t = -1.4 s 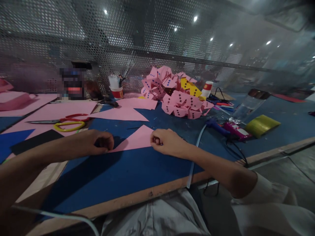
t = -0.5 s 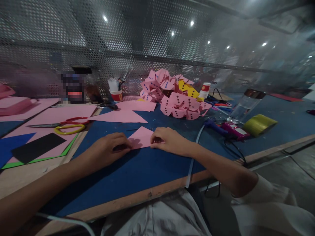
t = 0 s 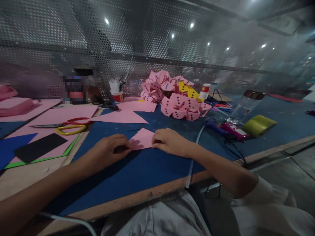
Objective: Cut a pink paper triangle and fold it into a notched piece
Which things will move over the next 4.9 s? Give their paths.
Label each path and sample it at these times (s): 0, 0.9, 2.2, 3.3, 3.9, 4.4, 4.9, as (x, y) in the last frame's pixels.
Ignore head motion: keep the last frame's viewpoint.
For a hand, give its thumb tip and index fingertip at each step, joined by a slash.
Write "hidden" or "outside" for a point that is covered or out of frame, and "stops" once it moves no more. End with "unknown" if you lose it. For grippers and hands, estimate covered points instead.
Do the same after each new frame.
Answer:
left hand: (132, 149)/(132, 151) (132, 147)/(132, 149) (138, 150)/(144, 149) (138, 151)/(145, 147) (138, 151)/(148, 145) stops
right hand: (151, 146)/(153, 146) (153, 143)/(155, 143) (152, 143)/(153, 143) (161, 142)/(160, 143) (163, 142)/(162, 142) (168, 142)/(167, 142) (172, 141)/(171, 141)

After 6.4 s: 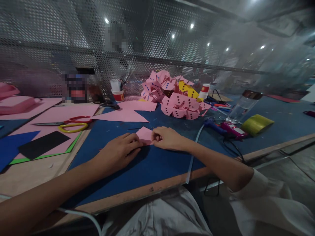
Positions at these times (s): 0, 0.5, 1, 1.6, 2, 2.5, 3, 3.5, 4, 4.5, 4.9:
left hand: (139, 148)/(145, 147) (143, 144)/(143, 145) (147, 142)/(147, 141) (141, 143)/(147, 142) (146, 143)/(148, 142) (144, 143)/(148, 143) unknown

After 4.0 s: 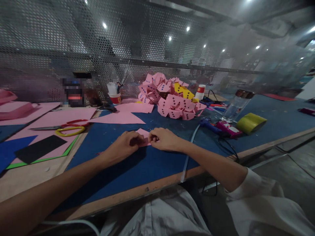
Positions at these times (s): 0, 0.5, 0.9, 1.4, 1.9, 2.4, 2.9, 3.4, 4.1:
left hand: (135, 146)/(144, 143) (130, 149)/(143, 144) (136, 144)/(141, 144) (138, 145)/(143, 142) (131, 146)/(141, 142) (131, 148)/(140, 142) (129, 149)/(140, 142) (128, 150)/(139, 142) (126, 147)/(132, 141)

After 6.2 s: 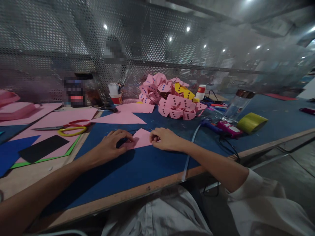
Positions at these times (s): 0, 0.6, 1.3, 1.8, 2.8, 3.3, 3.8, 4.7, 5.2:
pink paper triangle: (142, 139) (141, 139) (141, 139) (141, 139) (141, 139) (142, 135) (139, 121) (152, 129) (155, 144)
left hand: (131, 145)/(133, 141) (127, 147)/(132, 140) (118, 149)/(131, 138) unknown
right hand: (155, 142)/(152, 143) (155, 142)/(152, 143) (154, 142)/(152, 143) (155, 142)/(152, 143) (152, 143)/(152, 142) (151, 140)/(153, 139) (148, 130)/(150, 130) (161, 121)/(157, 114) (155, 131)/(158, 134)

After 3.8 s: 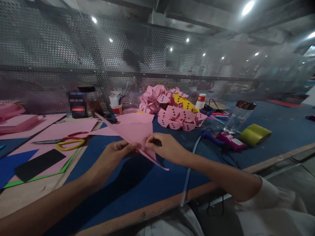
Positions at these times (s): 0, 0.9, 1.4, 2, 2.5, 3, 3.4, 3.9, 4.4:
pink paper triangle: (136, 136) (150, 142) (154, 159) (152, 160) (152, 161) (151, 161) (152, 160) (150, 161) (147, 159)
left hand: (140, 144)/(141, 148) (146, 142)/(144, 137) (147, 151)/(145, 151) (139, 153)/(138, 156) (135, 156)/(139, 156) (127, 158)/(135, 155) (129, 158)/(134, 158) (139, 153)/(138, 153) (137, 151)/(137, 152)
right hand: (146, 145)/(147, 145) (160, 134)/(156, 126) (154, 144)/(157, 147) (156, 147)/(157, 148) (157, 147)/(158, 149) (157, 147)/(158, 149) (157, 148)/(158, 149) (156, 147)/(157, 148) (152, 164)/(153, 155)

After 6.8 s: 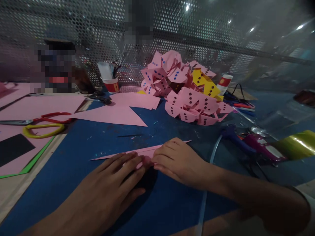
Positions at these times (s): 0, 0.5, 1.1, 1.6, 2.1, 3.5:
left hand: (143, 183)/(148, 166) (144, 185)/(149, 165) (144, 185)/(150, 166) (140, 176)/(149, 167) (139, 172)/(151, 165) (146, 161)/(146, 161)
right hand: (155, 167)/(154, 162) (155, 166)/(154, 160) (155, 167)/(153, 162) (154, 172)/(154, 169) (158, 173)/(159, 170) (160, 160)/(161, 159)

